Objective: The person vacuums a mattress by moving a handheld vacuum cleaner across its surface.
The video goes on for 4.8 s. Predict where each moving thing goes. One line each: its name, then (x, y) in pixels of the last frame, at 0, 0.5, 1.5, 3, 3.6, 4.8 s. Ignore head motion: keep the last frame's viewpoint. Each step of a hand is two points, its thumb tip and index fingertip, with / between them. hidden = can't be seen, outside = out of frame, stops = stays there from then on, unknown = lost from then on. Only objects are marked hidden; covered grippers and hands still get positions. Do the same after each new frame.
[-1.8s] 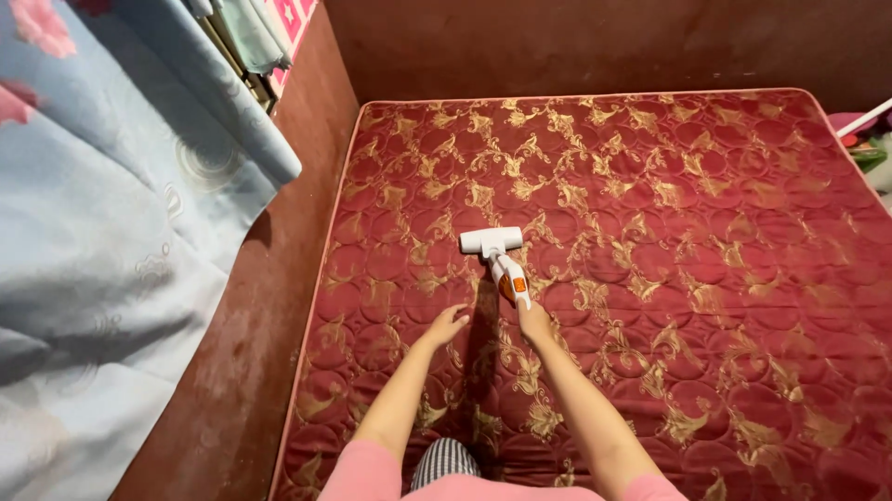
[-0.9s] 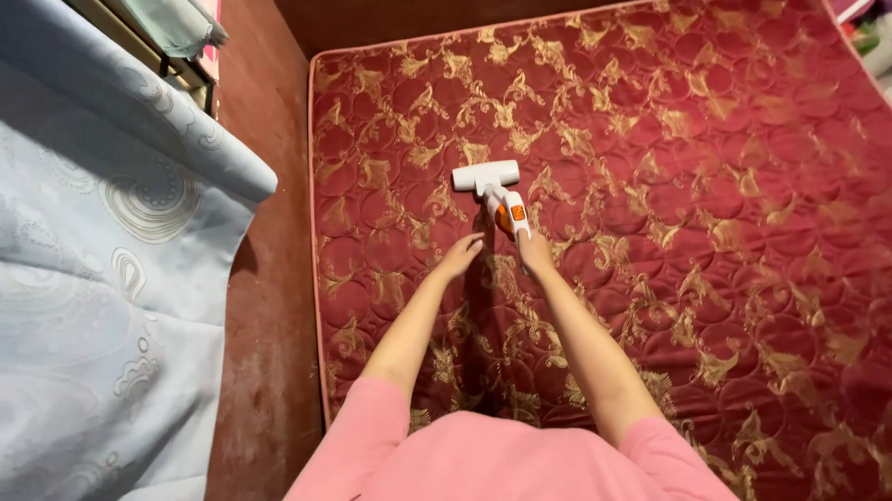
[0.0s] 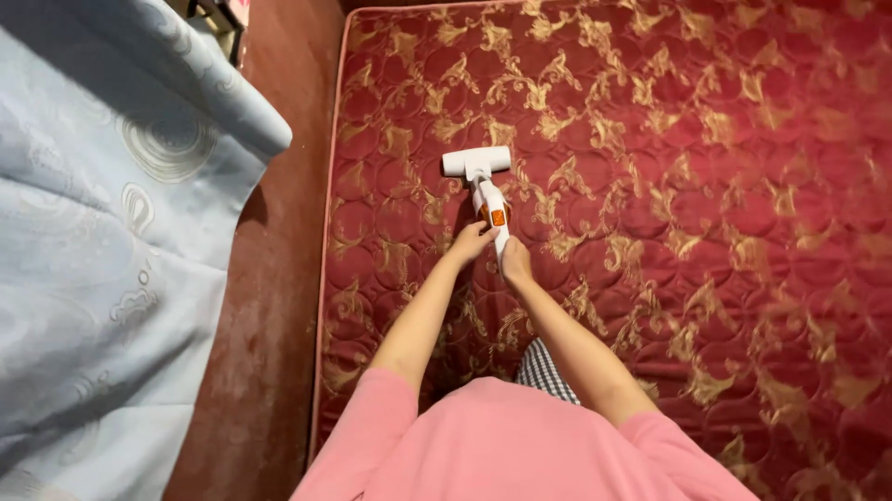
white and orange handheld vacuum cleaner: (489, 199) (501, 186) (461, 238) (419, 281) (427, 226) (391, 287)
left hand: (499, 229)/(495, 223) (503, 218)/(504, 218) (455, 280)/(438, 279) (410, 333)/(387, 328) (424, 268)/(403, 266) (384, 332)/(358, 329)
right hand: (512, 237)/(498, 248) (521, 216)/(510, 236) (466, 246)/(461, 242) (418, 283)/(427, 290) (467, 233)/(466, 229) (410, 269)/(408, 264)

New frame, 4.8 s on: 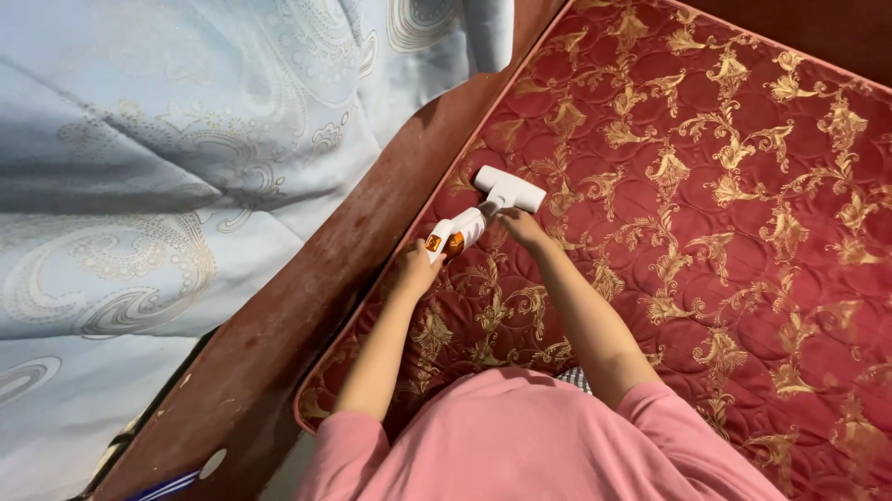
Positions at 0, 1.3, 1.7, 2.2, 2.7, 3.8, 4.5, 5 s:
white and orange handheld vacuum cleaner: (471, 221) (479, 177) (455, 210) (455, 199) (486, 177) (441, 226) (414, 229) (418, 210)
left hand: (444, 256)/(423, 241) (468, 206)/(448, 194) (432, 245)/(413, 229) (430, 234)/(412, 222) (462, 216)/(442, 205) (416, 272)/(395, 261) (383, 267)/(364, 250) (388, 246)/(370, 232)
right hand: (496, 214)/(495, 210) (514, 191)/(515, 187) (480, 201)/(481, 195) (484, 211)/(490, 202) (513, 198)/(513, 189) (447, 236)/(444, 227) (423, 243)/(421, 234) (445, 222)/(447, 211)

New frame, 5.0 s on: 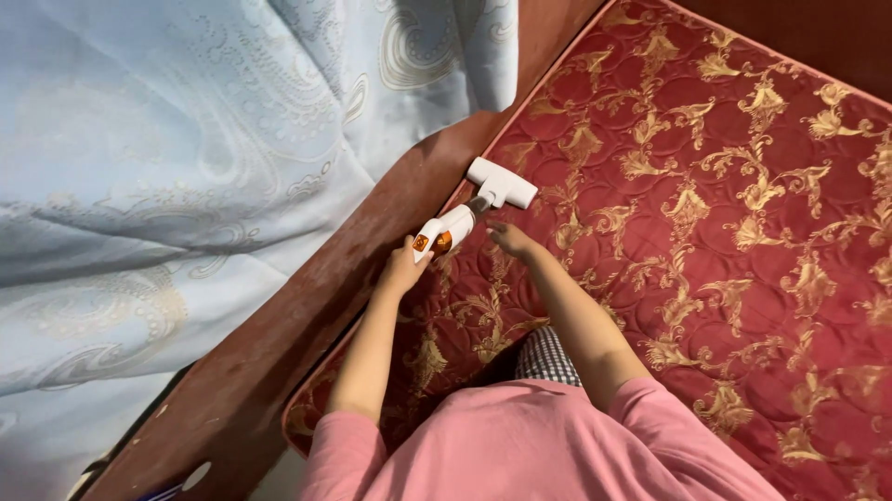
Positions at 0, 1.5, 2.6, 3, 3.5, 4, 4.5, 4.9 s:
white and orange handheld vacuum cleaner: (460, 218) (488, 164) (507, 149) (504, 145) (515, 137) (517, 138) (504, 148) (516, 142)
left hand: (431, 253)/(413, 238) (456, 195)/(434, 178) (478, 182)/(457, 172) (478, 178)/(456, 166) (490, 169)/(471, 159) (497, 171)/(479, 165) (492, 184)/(472, 172) (503, 189)/(482, 175)
right hand: (485, 230)/(486, 219) (527, 183)/(537, 175) (542, 170)/(552, 158) (544, 162)/(552, 153) (573, 166)/(580, 159) (566, 165)/(574, 158) (548, 169)/(556, 164) (546, 155)/(555, 149)

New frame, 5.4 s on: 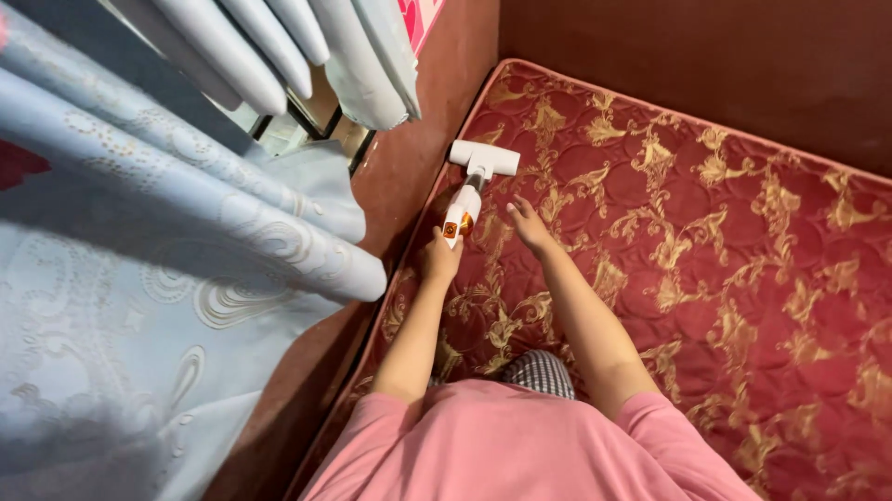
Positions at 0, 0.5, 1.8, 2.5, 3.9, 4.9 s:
white and orange handheld vacuum cleaner: (467, 198) (475, 181) (486, 147) (497, 138) (499, 100) (521, 112)
left hand: (461, 238)/(440, 231) (463, 213)/(443, 206) (474, 175)/(454, 171) (487, 166)/(468, 163) (491, 131)/(473, 129) (511, 141)/(492, 137)
right hand: (509, 205)/(515, 193) (537, 178)/(540, 168) (554, 127)/(553, 123) (570, 133)/(571, 130) (566, 110)/(569, 104) (601, 119)/(601, 114)

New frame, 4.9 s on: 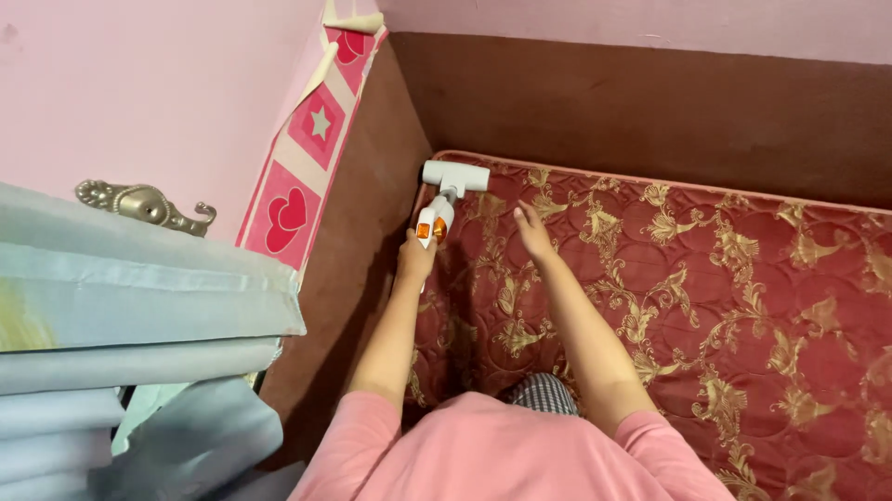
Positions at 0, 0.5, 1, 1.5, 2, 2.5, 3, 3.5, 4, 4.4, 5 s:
white and orange handheld vacuum cleaner: (440, 209) (435, 198) (434, 187) (436, 218) (425, 231) (418, 202) (425, 196) (448, 214) (456, 184) (464, 177) (476, 181)
left hand: (435, 238)/(417, 234) (430, 226)/(411, 224) (431, 216)/(411, 213) (439, 256)/(418, 250) (422, 261)/(406, 258) (416, 228)/(399, 223) (429, 228)/(413, 225) (450, 245)/(432, 241) (458, 209)/(441, 209) (475, 199)/(453, 200) (488, 201)/(486, 206)
right hand: (516, 209)/(518, 199) (525, 214)/(527, 204) (530, 211)/(531, 201) (510, 218)/(512, 208) (497, 228)/(501, 219) (518, 254)/(525, 244) (519, 240)/(526, 232) (517, 226)/(521, 218) (545, 225)/(550, 215) (534, 215)/(541, 203) (505, 223)/(494, 226)

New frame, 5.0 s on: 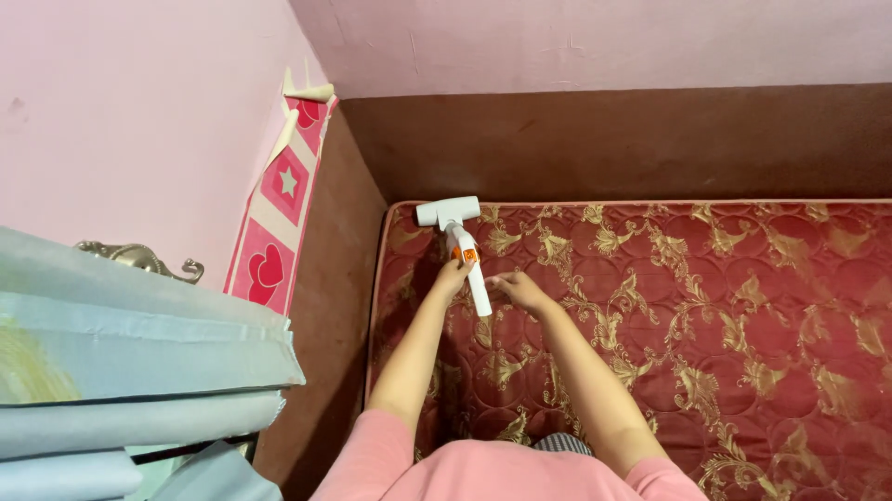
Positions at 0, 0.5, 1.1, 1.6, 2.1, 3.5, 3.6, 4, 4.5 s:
white and orange handheld vacuum cleaner: (460, 239) (481, 267) (497, 254) (497, 247) (542, 261) (554, 232) (553, 237) (567, 272) (567, 275)
left hand: (474, 257)/(472, 262) (496, 287)/(497, 298) (487, 276)/(484, 279) (479, 284)/(476, 283) (506, 281)/(502, 279) (514, 278)/(508, 273) (517, 276)/(512, 270) (535, 286)/(532, 279) (537, 291)/(534, 285)
right hand: (493, 278)/(483, 282) (503, 304)/(502, 302) (513, 295)/(527, 300) (513, 283)/(527, 291) (550, 298)/(564, 309) (568, 265)/(581, 275) (569, 271)/(581, 280) (584, 305)/(600, 315) (581, 312)/(594, 322)

